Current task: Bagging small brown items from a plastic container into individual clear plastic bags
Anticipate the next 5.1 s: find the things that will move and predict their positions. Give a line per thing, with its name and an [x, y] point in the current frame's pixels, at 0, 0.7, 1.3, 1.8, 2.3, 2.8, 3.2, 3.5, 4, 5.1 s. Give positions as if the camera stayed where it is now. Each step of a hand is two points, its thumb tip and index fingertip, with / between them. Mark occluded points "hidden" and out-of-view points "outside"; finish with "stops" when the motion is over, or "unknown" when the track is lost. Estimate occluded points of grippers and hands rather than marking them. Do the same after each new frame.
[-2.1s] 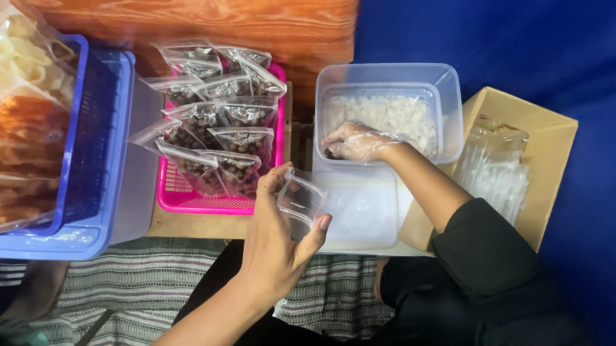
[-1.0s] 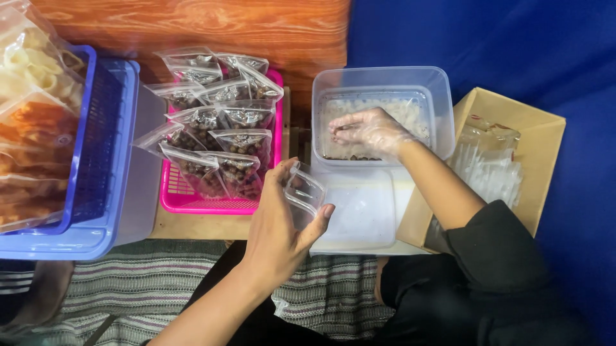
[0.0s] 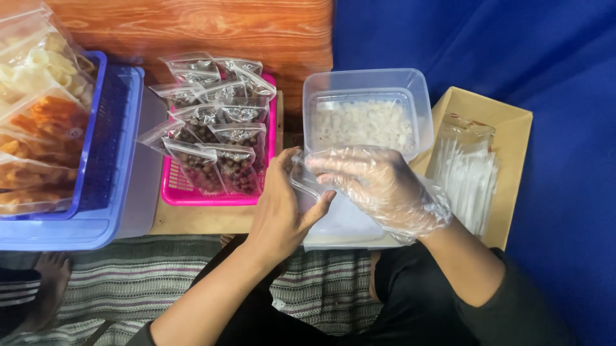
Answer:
small clear zip bag: [307, 181] [311, 215] [303, 224] [296, 208] [304, 206] [303, 205] [304, 205] [306, 202] [315, 189] [327, 197]
handful of small brown balls: hidden hidden hidden hidden hidden [337, 152] [336, 152] [336, 151] [335, 152] [334, 182]
left hand: [332, 193]/[296, 149] [334, 224]/[311, 173] [306, 206]/[316, 176] [315, 209]/[302, 177] [321, 215]/[311, 179] [319, 214]/[308, 179] [320, 213]/[309, 179] [324, 208]/[311, 175] [335, 199]/[320, 167] [350, 209]/[327, 160]
right hand: [317, 180]/[311, 166] [305, 205]/[292, 185] [353, 161]/[327, 146] [366, 131]/[365, 137] [354, 117]/[365, 153] [341, 143]/[357, 155] [344, 148]/[357, 155] [345, 149]/[350, 154] [352, 151]/[349, 149] [351, 195]/[331, 185]

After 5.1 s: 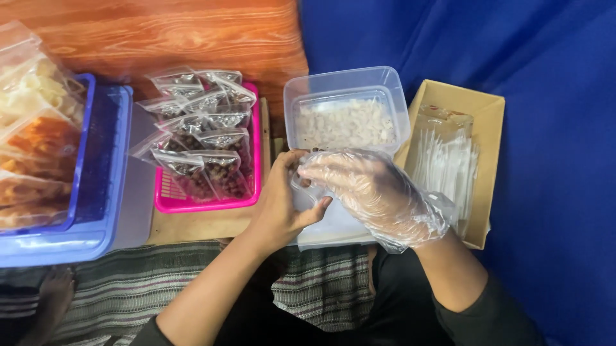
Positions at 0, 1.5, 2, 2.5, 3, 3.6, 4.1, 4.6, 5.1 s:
small clear zip bag: [306, 190] [288, 185] [292, 182] [290, 183] [286, 183] [283, 187] [296, 204] [269, 247] [273, 250]
left hand: [329, 199]/[304, 156] [310, 199]/[289, 156] [312, 196]/[291, 154] [311, 195]/[290, 153] [308, 194]/[286, 153] [305, 193]/[280, 156] [316, 210]/[294, 165] [271, 205]/[308, 175] [289, 224]/[317, 184]
right hand: [323, 183]/[303, 176] [301, 144]/[322, 161] [318, 151]/[334, 161] [333, 150]/[347, 158] [335, 138]/[332, 138] [313, 140]/[302, 123] [282, 194]/[273, 176] [285, 201]/[272, 184] [295, 214]/[284, 208]

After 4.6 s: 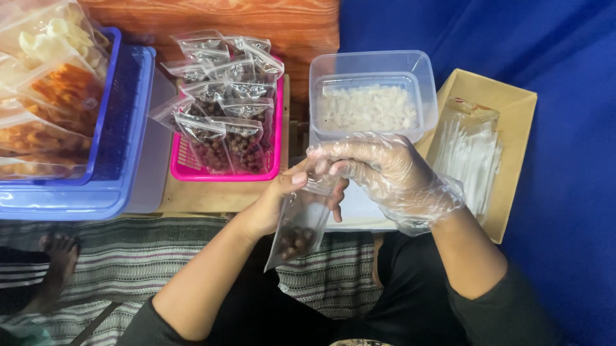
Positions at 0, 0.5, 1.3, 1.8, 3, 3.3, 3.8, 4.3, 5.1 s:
small clear zip bag: [301, 219] [305, 223] [324, 170] [313, 197] [329, 183] [325, 189] [317, 205] [308, 202] [311, 201]
left hand: [306, 177]/[342, 152] [323, 198]/[350, 163] [339, 186]/[326, 139] [317, 180]/[346, 152] [315, 153]/[314, 155] [314, 155]/[312, 154] [309, 165]/[306, 169] stops
right hand: [327, 172]/[315, 153] [336, 186]/[324, 180] [345, 155]/[324, 129] [338, 167]/[329, 130] [335, 163]/[342, 161] [331, 166]/[339, 176] [317, 171]/[325, 179] [321, 170]/[319, 171] [328, 167]/[333, 175]

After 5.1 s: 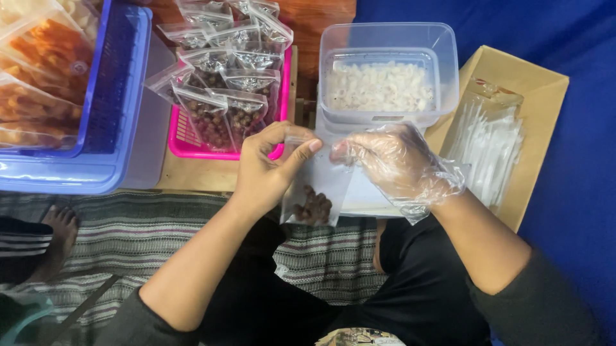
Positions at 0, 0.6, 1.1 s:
small clear zip bag: [316, 181] [314, 180] [315, 168]
left hand: [320, 144]/[316, 143] [326, 152]/[327, 151] [319, 147]/[315, 140]
right hand: [336, 145]/[341, 153] [332, 152]/[334, 162] [343, 129]/[334, 118]

